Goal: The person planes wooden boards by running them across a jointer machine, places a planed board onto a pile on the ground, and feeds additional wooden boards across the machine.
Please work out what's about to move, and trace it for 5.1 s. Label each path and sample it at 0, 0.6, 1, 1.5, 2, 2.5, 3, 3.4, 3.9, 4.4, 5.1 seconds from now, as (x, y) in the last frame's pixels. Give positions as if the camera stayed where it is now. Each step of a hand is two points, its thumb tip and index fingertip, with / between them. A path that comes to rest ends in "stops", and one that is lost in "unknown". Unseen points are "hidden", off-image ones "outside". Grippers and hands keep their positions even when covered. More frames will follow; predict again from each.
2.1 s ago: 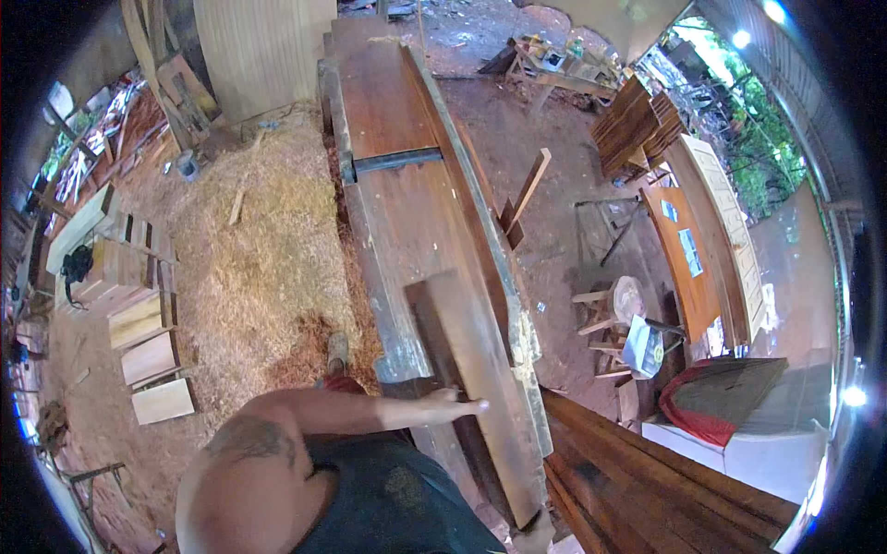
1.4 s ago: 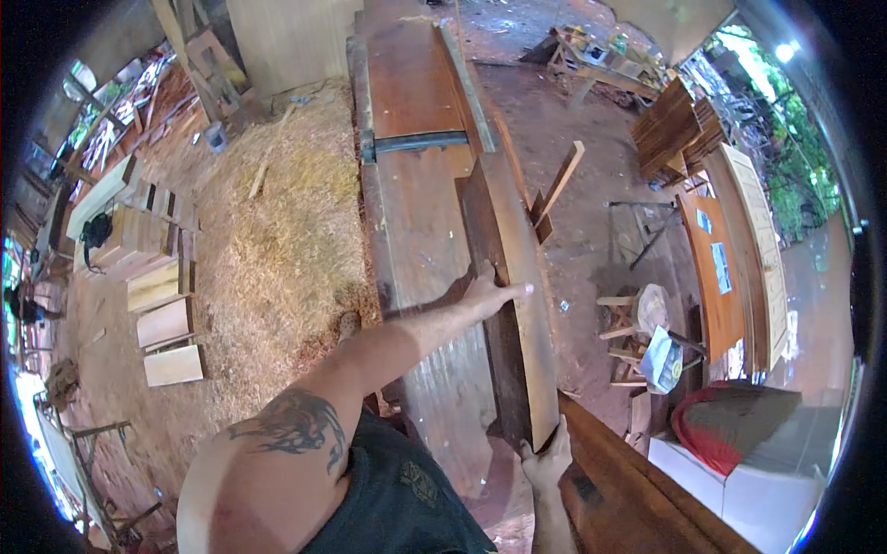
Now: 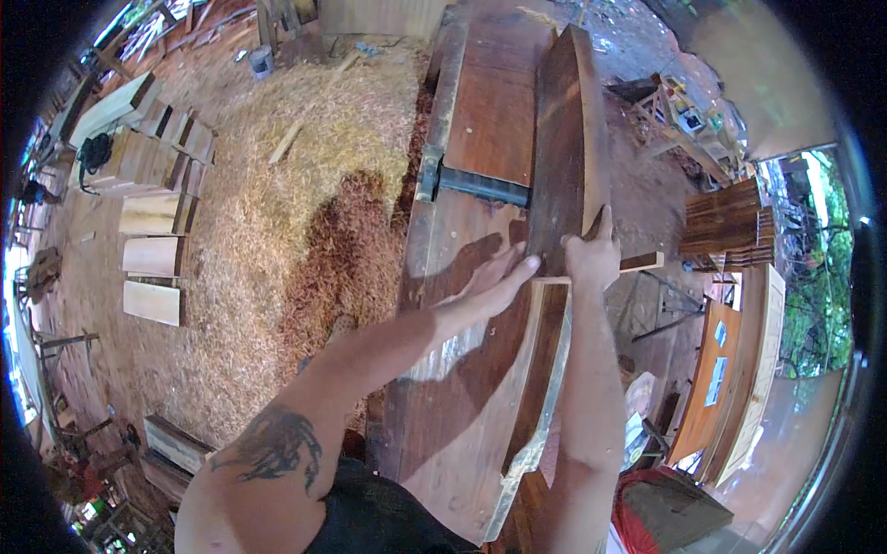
thick wooden board: (568, 150) (562, 84) (540, 77) (432, 294) (475, 497) (532, 430) (567, 334) (574, 236) (572, 151) (565, 93) (516, 98)
left hand: (533, 256)/(524, 241) (417, 279)/(401, 261) (426, 282)/(399, 262) (383, 275)/(388, 261) (485, 526)/(463, 475) (539, 461)/(518, 417) (576, 354)/(558, 309) (600, 237)/(559, 206) (497, 271)/(495, 262) (414, 285)/(398, 268) (432, 286)/(403, 265)
right hand: (576, 234)/(612, 203) (578, 121)/(604, 104) (549, 110)/(584, 111) (453, 445)/(493, 418) outside (484, 538)/(523, 528) (512, 468)/(558, 447) (544, 375)/(591, 341) (576, 228)/(607, 192) (580, 139)/(602, 116) (549, 126)/(566, 132)

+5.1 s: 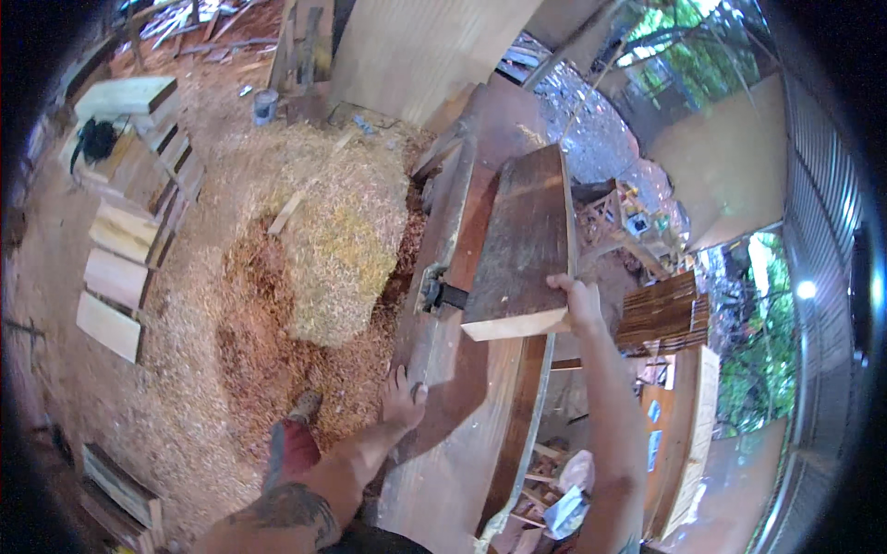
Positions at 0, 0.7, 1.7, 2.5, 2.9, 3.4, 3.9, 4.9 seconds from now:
thick wooden board: (527, 247) (529, 261) (424, 475) outside outside outside outside (442, 518)
left hand: (425, 384)/(398, 363) (279, 440)/(275, 436) (354, 457)/(362, 427) (467, 483)/(460, 453) (414, 512)/(413, 495) (399, 514)/(407, 496) (402, 508)/(414, 490) (445, 508)/(462, 482)
right hand: (550, 277)/(556, 277) (607, 275)/(580, 268) outside outside outside outside outside outside

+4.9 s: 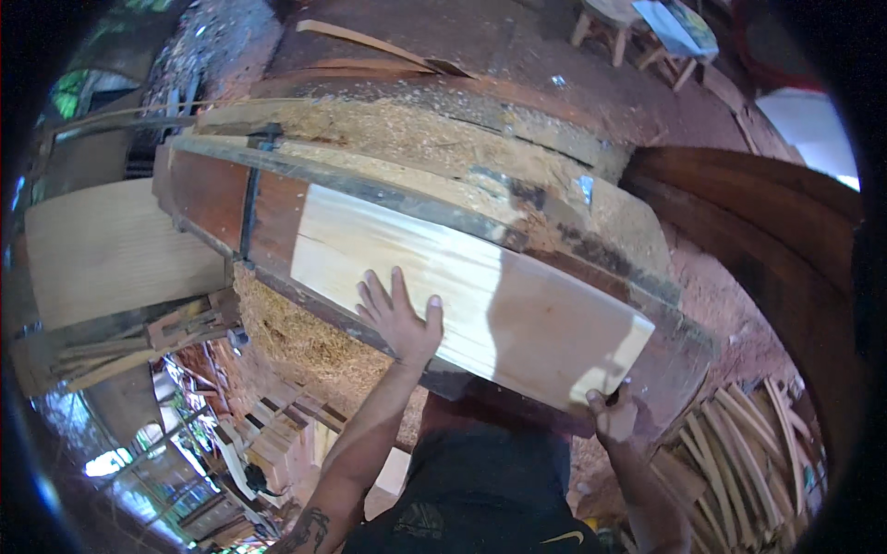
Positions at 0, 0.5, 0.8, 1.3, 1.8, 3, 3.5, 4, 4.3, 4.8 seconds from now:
thick wooden board: (464, 295) (460, 302) (463, 302) (453, 293) (368, 257) (276, 226) (219, 217) (191, 201) (185, 216) (185, 220)
left hand: (437, 293)/(394, 265) (405, 280)/(367, 255) (405, 279)/(367, 254) (432, 290)/(387, 269) (352, 254)/(318, 239) (273, 214)/(254, 209) (279, 287)/(269, 288) (320, 287)/(328, 290) (323, 287)/(326, 290) (330, 280)/(330, 285)
right hand: (594, 389)/(614, 370) (565, 383)/(589, 373) (571, 377)/(594, 359) (582, 360)/(589, 362) (516, 344)/(526, 334) (354, 300)/(342, 283) (270, 251)/(264, 240) (220, 212)/(216, 207) (207, 246)/(198, 227) (217, 247)/(202, 240)

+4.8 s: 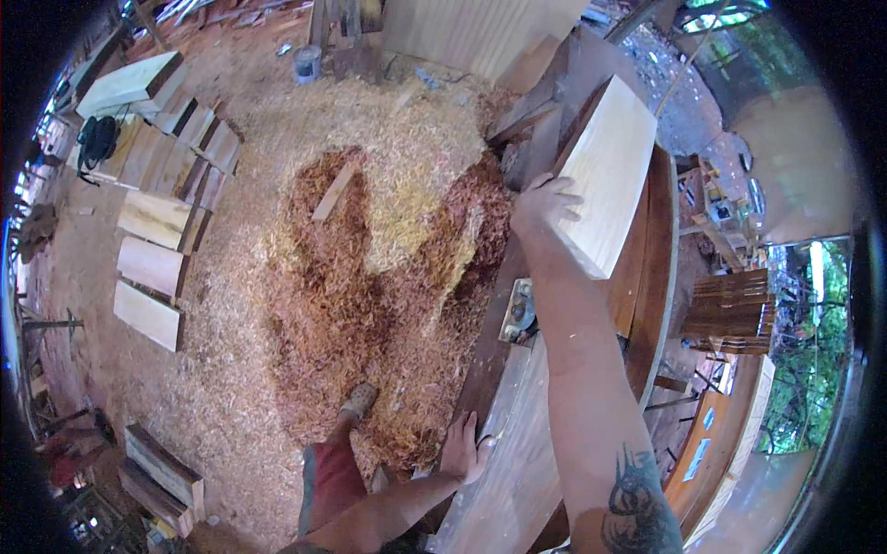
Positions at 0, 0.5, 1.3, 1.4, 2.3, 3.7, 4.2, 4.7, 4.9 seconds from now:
thick wooden board: (603, 173) (658, 204) (582, 416) (547, 464) outside outside outside outside outside
left hand: (492, 435)/(472, 410) (495, 431)/(473, 406) (563, 333)/(653, 333) (537, 363)/(619, 374) outside outside outside/(486, 553) outside outside
right hand: (536, 198)/(554, 170) (680, 215)/(706, 197) (510, 541)/(579, 514) outside outside outside outside outside outside

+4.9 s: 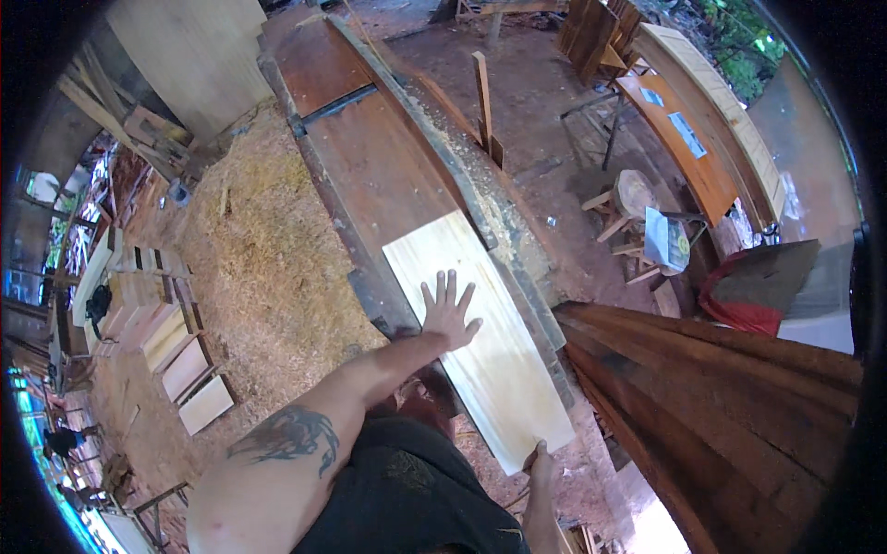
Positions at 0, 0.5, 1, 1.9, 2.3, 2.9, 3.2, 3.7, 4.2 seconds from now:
thick wooden board: (478, 337) (456, 275) (431, 235) (388, 159) (385, 155) (379, 147) (371, 129) (359, 112) (350, 96)
left hand: (480, 318)/(468, 279) (461, 236)/(436, 204) (434, 194)/(411, 165) (387, 123)/(371, 104) unknown
right hand: (542, 437)/(532, 452) (517, 386)/(514, 403) (499, 349)/(495, 364) (448, 259)/(451, 273) (445, 241)/(453, 236) (402, 225)/(412, 203) (391, 208)/(402, 181) (370, 171)/(383, 147) (355, 140)/(364, 121)

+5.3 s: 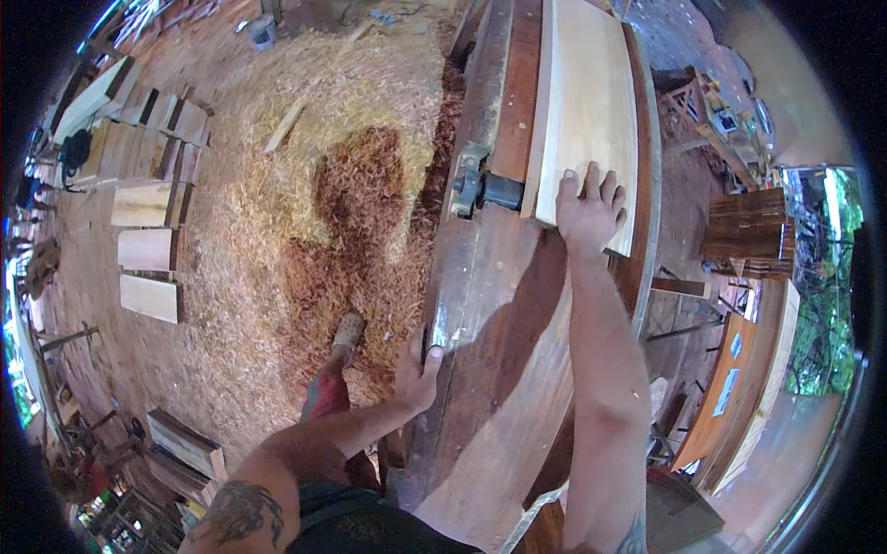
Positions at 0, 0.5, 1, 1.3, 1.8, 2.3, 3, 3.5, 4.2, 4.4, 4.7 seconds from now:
thick wooden board: (586, 122) (584, 96) (527, 39) (528, 35) (561, 27) (588, 42) (518, 171) (451, 518) (441, 532) (451, 526) (476, 504)
left hand: (436, 344)/(421, 322) (443, 346)/(425, 324) (454, 353)/(429, 327) (458, 356)/(432, 327) (462, 358)/(436, 328) (457, 353)/(431, 325) (437, 331)/(422, 310) (414, 370)/(408, 326) (463, 485)/(463, 467) (473, 477)/(475, 448) (494, 494)/(519, 470)
right hand: (568, 172)/(596, 160) (574, 146)/(599, 137) (455, 60)/(514, 53) (439, 72)/(471, 37) (563, 66)/(608, 51) (600, 93)/(612, 93) (516, 396)/(572, 357) outside outside outside outside

